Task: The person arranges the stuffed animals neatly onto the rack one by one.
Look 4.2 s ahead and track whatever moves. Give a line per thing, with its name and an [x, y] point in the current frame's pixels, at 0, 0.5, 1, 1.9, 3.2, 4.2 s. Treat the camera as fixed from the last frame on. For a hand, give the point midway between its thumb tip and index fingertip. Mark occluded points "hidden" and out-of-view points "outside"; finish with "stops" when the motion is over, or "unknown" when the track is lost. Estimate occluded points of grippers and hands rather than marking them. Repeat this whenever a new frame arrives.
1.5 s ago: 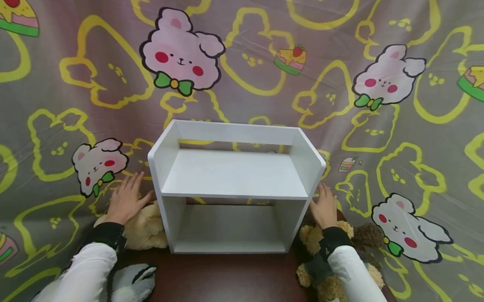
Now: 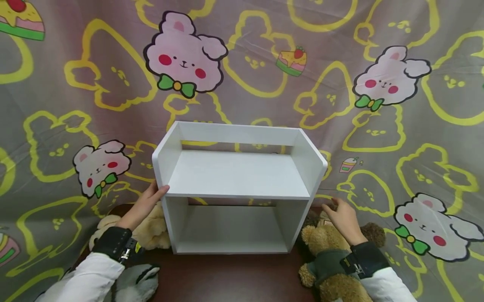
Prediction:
tan teddy bear in a teal shirt: [332, 263] [332, 263] [332, 263] [342, 264] stops
right hand: [328, 201] [332, 221] [323, 241] [321, 257] [339, 252] [342, 259]

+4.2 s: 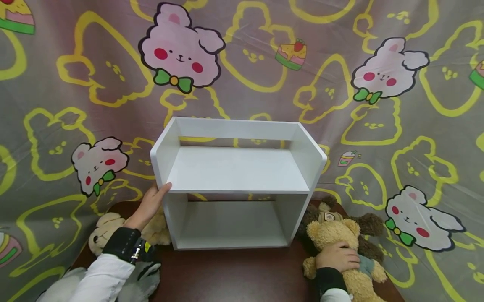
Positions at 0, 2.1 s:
right hand: [341, 252] [342, 235]

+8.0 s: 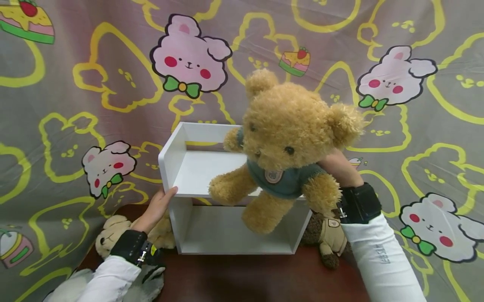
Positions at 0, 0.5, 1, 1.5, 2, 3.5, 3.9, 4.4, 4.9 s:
tan teddy bear in a teal shirt: hidden hidden [252, 150] [240, 149] [238, 152] [219, 167] [216, 165] stops

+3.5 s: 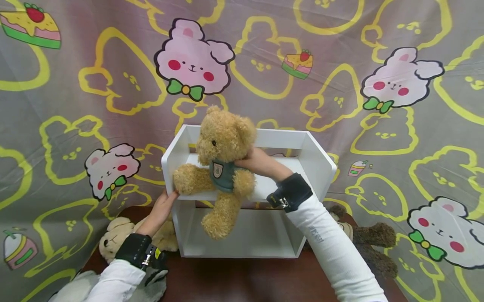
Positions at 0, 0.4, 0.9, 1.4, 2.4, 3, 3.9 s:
tan teddy bear in a teal shirt: [222, 169] [219, 168] [221, 167] [218, 166] [217, 154] [211, 147] [205, 145]
right hand: [233, 158] [233, 158] [225, 161] [229, 157] [229, 144] [223, 138] [215, 137]

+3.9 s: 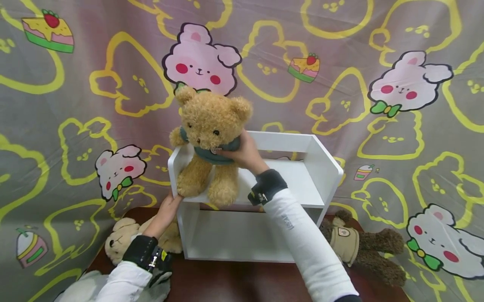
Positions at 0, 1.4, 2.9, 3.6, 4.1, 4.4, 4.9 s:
right hand: [221, 140] [229, 145] [240, 178] [252, 202] [259, 215] [263, 218] [274, 223]

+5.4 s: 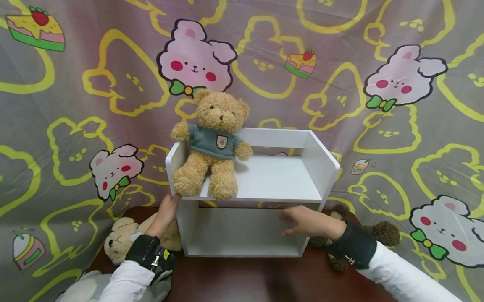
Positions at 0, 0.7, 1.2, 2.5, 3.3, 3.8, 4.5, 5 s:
right hand: [280, 229] [290, 234] [301, 235] [328, 223] [335, 221] [334, 226] [333, 229] [330, 230]

